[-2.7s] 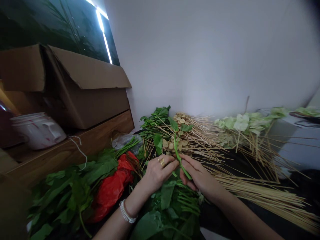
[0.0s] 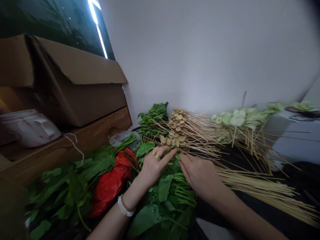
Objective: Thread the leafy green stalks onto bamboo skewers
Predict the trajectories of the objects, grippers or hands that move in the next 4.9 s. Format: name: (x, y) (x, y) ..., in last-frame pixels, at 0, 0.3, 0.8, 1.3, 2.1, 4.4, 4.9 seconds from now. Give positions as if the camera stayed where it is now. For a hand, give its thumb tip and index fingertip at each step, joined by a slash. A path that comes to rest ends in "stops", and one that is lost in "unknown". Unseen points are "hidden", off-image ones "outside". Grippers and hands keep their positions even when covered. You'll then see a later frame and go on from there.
long leafy green stalk: (175, 160) (176, 166) (170, 161) hidden hidden hidden hidden
large bunch of leafy greens: (75, 185) (75, 185) (75, 185) (75, 185) (75, 185) (59, 185) (94, 169)
left hand: (168, 158)/(175, 150) (175, 164)/(177, 157) (163, 154)/(167, 157) (189, 192)/(187, 167) (183, 166)/(185, 157) (98, 163)/(96, 155) (160, 154)/(161, 151)
right hand: (182, 162)/(181, 162) (185, 164)/(182, 162) (177, 161)/(176, 166) (187, 151)/(185, 155) (186, 156)/(182, 155) unknown

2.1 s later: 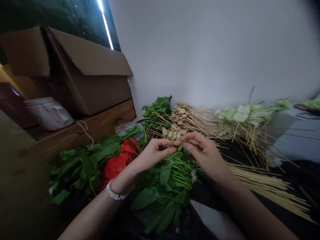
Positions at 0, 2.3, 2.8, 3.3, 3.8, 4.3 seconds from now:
green stalk with broad leaf: hidden hidden hidden hidden (174, 153) (158, 141)
large bunch of leafy greens: (85, 163) (73, 164) (86, 155) stops
left hand: (180, 152)/(182, 146) (105, 149)/(103, 142) (160, 143)/(162, 140) (178, 161)/(177, 159) (175, 159)/(177, 161) (157, 136)/(157, 134)

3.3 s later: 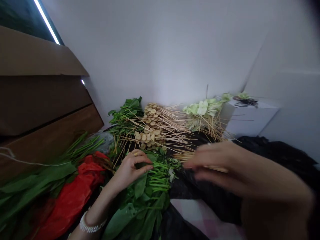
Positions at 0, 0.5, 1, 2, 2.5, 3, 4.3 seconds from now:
bamboo skewer: hidden hidden (184, 157) (148, 146) (142, 150) stops
green stalk with broad leaf: hidden (148, 159) (127, 151) (136, 153) (132, 156) (132, 158) (133, 159)
left hand: (153, 167)/(152, 165) (150, 166)/(152, 166) (124, 146)/(125, 143) (135, 149)/(135, 146) (132, 148)/(133, 145) (133, 149)/(134, 146) (134, 150)/(135, 147)

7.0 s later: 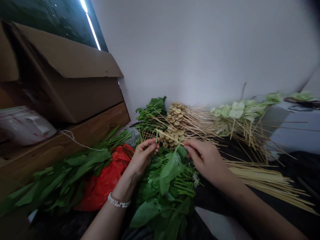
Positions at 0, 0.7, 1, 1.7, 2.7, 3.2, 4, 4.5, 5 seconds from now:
bamboo skewer: (174, 139) (171, 145) (171, 145) (171, 145) (168, 152) (196, 124) (187, 131) (174, 143) (173, 145)
green stalk with broad leaf: (171, 167) (171, 167) (171, 167) (171, 167) (170, 170) (192, 148) (184, 150) (177, 172) (176, 171)
thin curved green stalk: (157, 141) (153, 142) (153, 142) (153, 143) (164, 155) (185, 132) (181, 134) (170, 158) (169, 158)
left hand: (157, 145)/(158, 140) (155, 143)/(155, 139) (155, 143)/(155, 138) (155, 143)/(155, 139) (165, 153)/(165, 153) (165, 150)/(168, 148) (152, 141)/(151, 140) (153, 141)/(153, 139) (154, 142)/(154, 140)
right hand: (186, 147)/(182, 150) (184, 152)/(179, 154) (184, 151)/(180, 154) (183, 152)/(179, 155) (178, 157)/(174, 161) (205, 136)/(197, 132) (204, 133)/(197, 133) (188, 148)/(183, 153) (186, 150)/(181, 154)

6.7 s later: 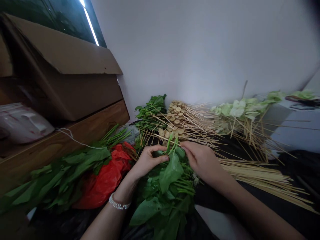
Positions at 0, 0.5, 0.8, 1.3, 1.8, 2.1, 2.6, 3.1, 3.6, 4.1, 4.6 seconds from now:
bamboo skewer: (174, 143) (183, 133) (180, 138) (176, 141) (175, 142) (173, 143) stops
green stalk with broad leaf: (172, 170) (180, 157) (176, 166) (174, 170) (173, 172) stops
thin curved green stalk: (170, 151) (172, 145) (171, 151) (168, 155) (167, 157) (167, 158) stops
leafy green stalk: (167, 146) (168, 143) (167, 149) (166, 153) (165, 154) stops
left hand: (169, 157)/(169, 151) (156, 141)/(155, 140) (155, 141)/(155, 138) (157, 141)/(158, 139) (158, 142)/(157, 139) stops
right hand: (185, 149)/(178, 151) (195, 141)/(189, 140) (190, 143)/(185, 146) (187, 146)/(182, 149) (186, 147)/(181, 150) (185, 149)/(180, 152) (185, 150)/(182, 155) stops

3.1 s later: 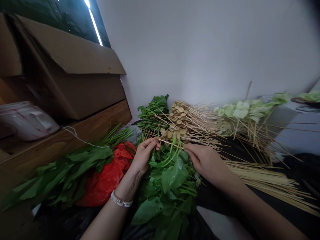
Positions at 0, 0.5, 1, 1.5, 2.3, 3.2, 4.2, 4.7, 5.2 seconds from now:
bamboo skewer: (176, 146) (176, 145) (176, 145) (176, 145) (174, 149) (211, 117) (183, 138) (176, 146) (175, 147)
green stalk with broad leaf: (175, 174) (176, 174) (175, 174) (176, 174) (174, 174) (197, 139) (183, 162) (178, 171) (178, 172)
thin curved green stalk: (170, 159) (169, 159) (169, 159) (169, 159) (168, 161) (196, 128) (176, 153) (171, 163) (171, 164)
leafy green stalk: (167, 157) (167, 156) (167, 156) (167, 156) (167, 156) (190, 130) (174, 151) (169, 159) (169, 160)
short leafy green stalk: (157, 147) (156, 147) (157, 147) (157, 147) (169, 149) (202, 122) (180, 143) (174, 152) (174, 153)
left hand: (159, 140)/(158, 140) (158, 140)/(158, 139) (159, 141)/(159, 140) (158, 140)/(158, 140) (160, 142)/(160, 146) (173, 154)/(174, 149) (161, 142)/(161, 138) stops
right hand: (187, 151)/(183, 155) (188, 150)/(184, 156) (187, 150)/(183, 155) (188, 151)/(185, 156) (185, 154)/(180, 159) (218, 127)/(211, 127) (195, 143)/(191, 148) (187, 150)/(187, 159) (187, 151)/(184, 158)

